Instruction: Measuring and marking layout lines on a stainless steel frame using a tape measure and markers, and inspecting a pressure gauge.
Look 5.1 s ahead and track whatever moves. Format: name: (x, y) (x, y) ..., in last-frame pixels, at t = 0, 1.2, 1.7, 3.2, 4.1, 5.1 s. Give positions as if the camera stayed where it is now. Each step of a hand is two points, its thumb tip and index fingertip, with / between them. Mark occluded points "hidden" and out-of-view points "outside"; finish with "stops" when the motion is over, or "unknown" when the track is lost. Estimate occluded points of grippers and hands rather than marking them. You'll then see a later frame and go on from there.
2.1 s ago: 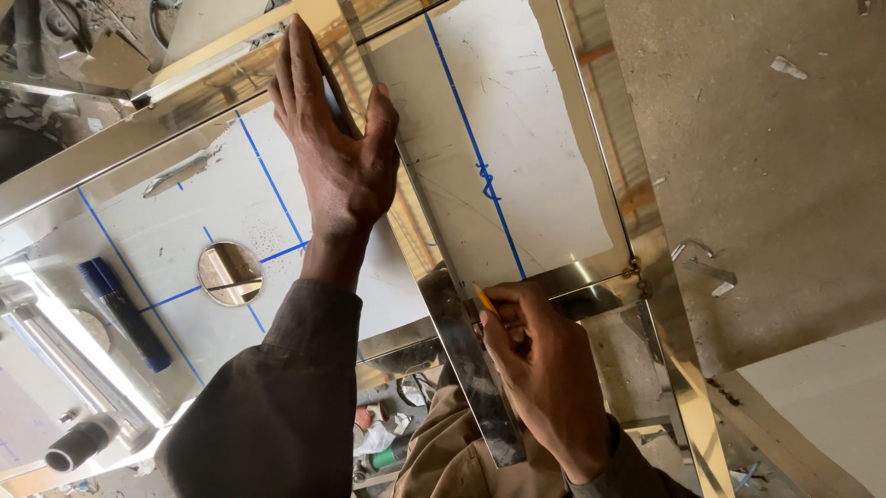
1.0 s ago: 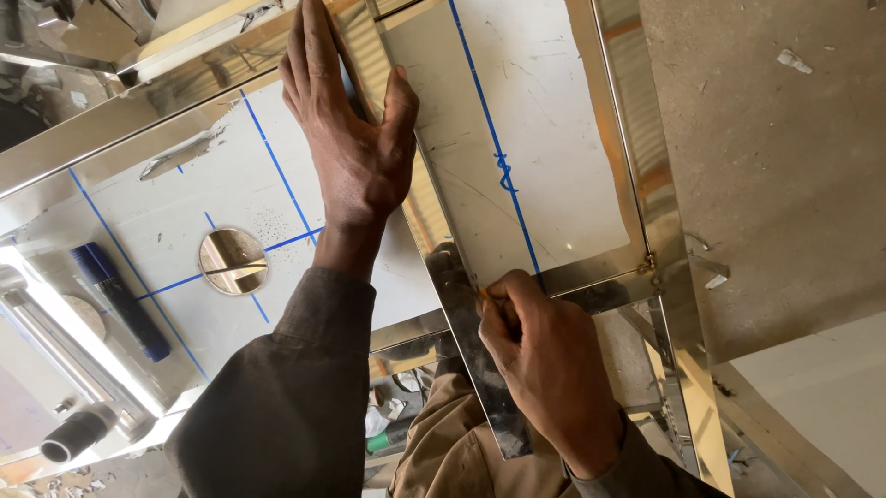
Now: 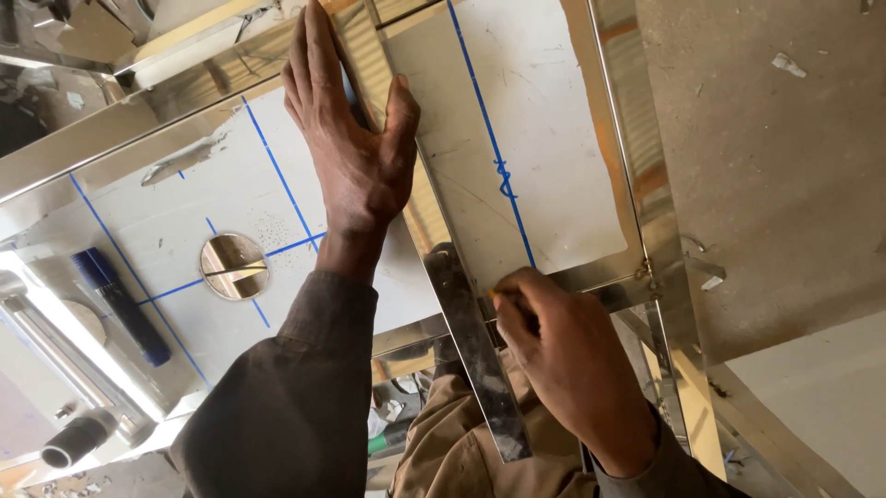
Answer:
polished steel square tube: (424, 214) (415, 205) (417, 215) (412, 225) (357, 209) (365, 216)
short orange pencil: (494, 296) hidden (403, 92) (490, 359) (487, 370) (480, 368)
left hand: (398, 92)/(313, 8) (393, 83)/(306, 4) (391, 87)/(304, 10) (383, 103)/(297, 21) (324, 125)/(221, 33) (336, 116)/(273, 26)
right hand: (495, 308)/(493, 300) (481, 325)/(477, 314) (404, 97)/(405, 102) (459, 411)/(491, 371) (451, 421)/(475, 382) (434, 426)/(460, 379)

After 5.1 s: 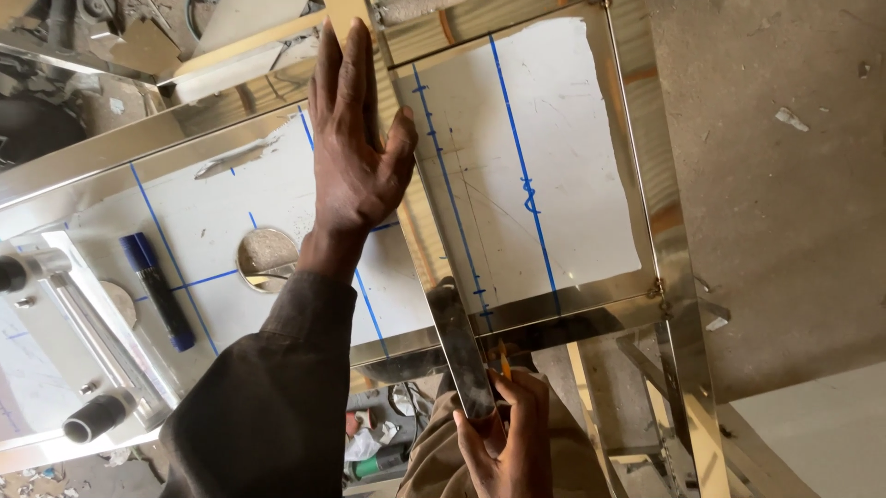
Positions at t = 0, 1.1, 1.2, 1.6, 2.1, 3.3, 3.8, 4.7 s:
polished steel square tube: (414, 208) (410, 206) (410, 206) (410, 207) (413, 208) (420, 230) (417, 226) (413, 227)
short orange pencil: (505, 365) (499, 364) (498, 364) (498, 363) (501, 365) (467, 303) (465, 301) (417, 135)
right hand: (457, 420)/(486, 374) (452, 422)/(480, 377) (452, 422)/(481, 376) (452, 421)/(478, 376) (455, 421)/(480, 375) (471, 318)/(472, 306) (466, 313)/(473, 305) (428, 145)/(424, 144)

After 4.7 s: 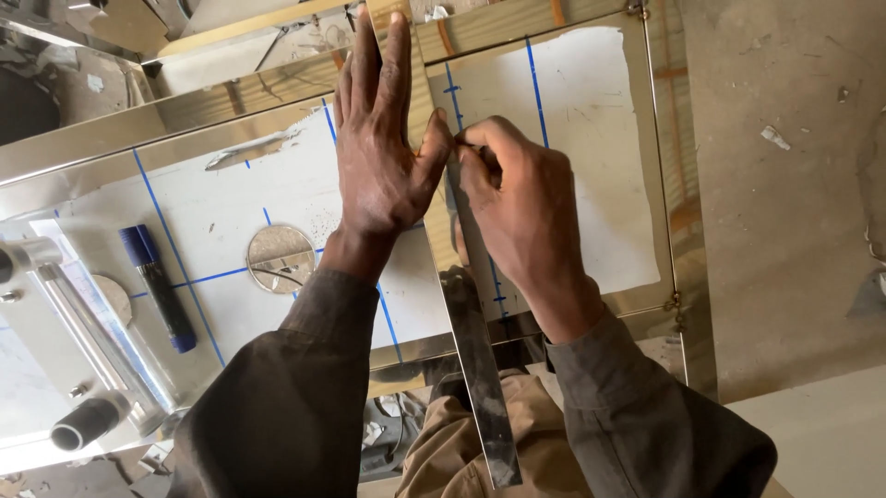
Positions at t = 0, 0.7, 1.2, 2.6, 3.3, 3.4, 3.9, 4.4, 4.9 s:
short orange pencil: (457, 142) (464, 144) (463, 196) hidden (498, 309) (497, 306) (495, 287) (493, 267) (491, 244)
right hand: (467, 153)/(464, 152) (473, 150)/(466, 146) (465, 200)/(463, 208) (497, 327)/(495, 325) (504, 321)/(494, 301) (503, 318)/(494, 296) (502, 346)/(496, 334) (451, 140)/(450, 132) (504, 258)/(489, 253)

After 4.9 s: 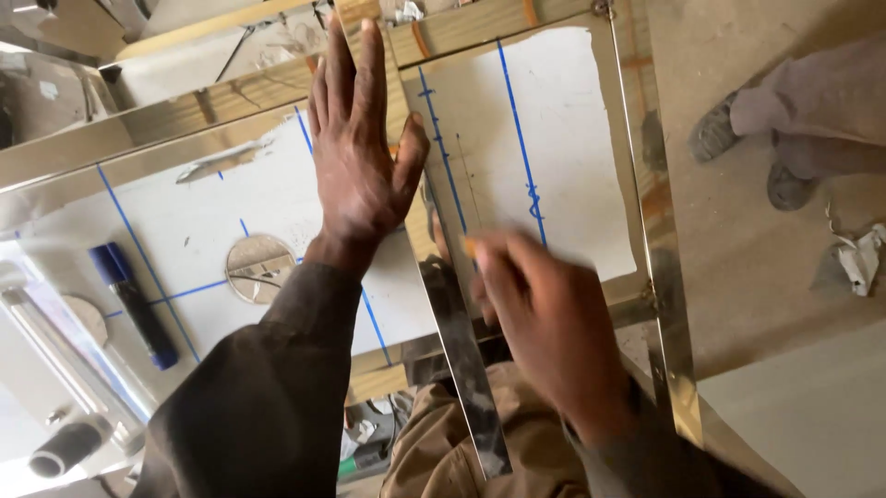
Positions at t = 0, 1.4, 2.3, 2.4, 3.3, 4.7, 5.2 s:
polished steel square tube: (424, 235) (429, 258) (397, 245) (366, 258) (184, 472) outside outside
left hand: (414, 119)/(368, 31) (413, 121)/(365, 38) (370, 152)/(318, 59) (335, 192)/(265, 109) (97, 488)/(12, 487) outside outside
right hand: (483, 260)/(468, 255) (448, 178)/(445, 193) (474, 413)/(484, 371) (486, 435)/(491, 386) outside outside outside

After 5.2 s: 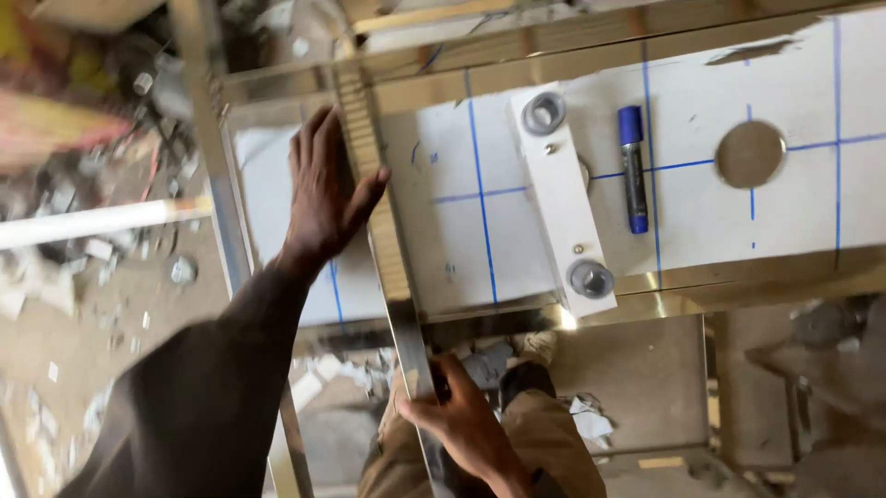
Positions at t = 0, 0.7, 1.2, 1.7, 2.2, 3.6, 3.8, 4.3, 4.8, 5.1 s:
polished steel square tube: (390, 263) (373, 244) (374, 256) (378, 254) (378, 249) (381, 277) (380, 273) (373, 267) (374, 261) (373, 258)
short orange pencil: hidden hidden hidden hidden hidden (398, 284) (412, 321) (386, 133) (383, 123) (380, 118)
left hand: (383, 174)/(341, 110) (369, 160)/(335, 101) (359, 165)/(342, 106) (368, 178)/(344, 108) (373, 169)/(345, 102) stops
right hand: (403, 404)/(404, 370) (377, 428)/(404, 390) (385, 429)/(404, 424) (390, 431)/(410, 427) (389, 432)/(409, 416) (395, 289)/(401, 284) (410, 333)/(412, 334) (384, 136)/(384, 140) (392, 161)/(390, 173) (378, 121)/(385, 135)

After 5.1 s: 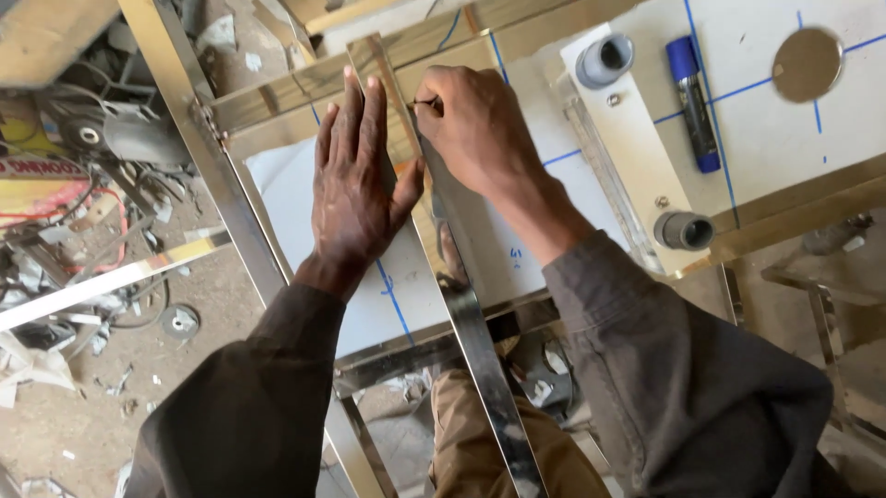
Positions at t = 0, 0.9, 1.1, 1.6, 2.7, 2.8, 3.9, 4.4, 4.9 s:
polished steel square tube: (446, 263) (449, 268) (445, 270) (451, 276) (406, 285) (405, 285) (406, 277) stops
short orange pencil: (421, 104) (454, 167) (462, 182) hidden hidden hidden hidden hidden hidden
left hand: (422, 158)/(373, 86) (424, 156)/(376, 85) (421, 159)/(375, 89) (420, 160)/(371, 87) (374, 192)/(335, 123) (375, 192)/(339, 123) stops
right hand: (417, 108)/(430, 122) (509, 362)/(522, 383) (465, 181)/(466, 194) (532, 441)/(546, 458) (452, 455)/(452, 421) (454, 460)/(451, 422) (471, 457)/(465, 428) stops

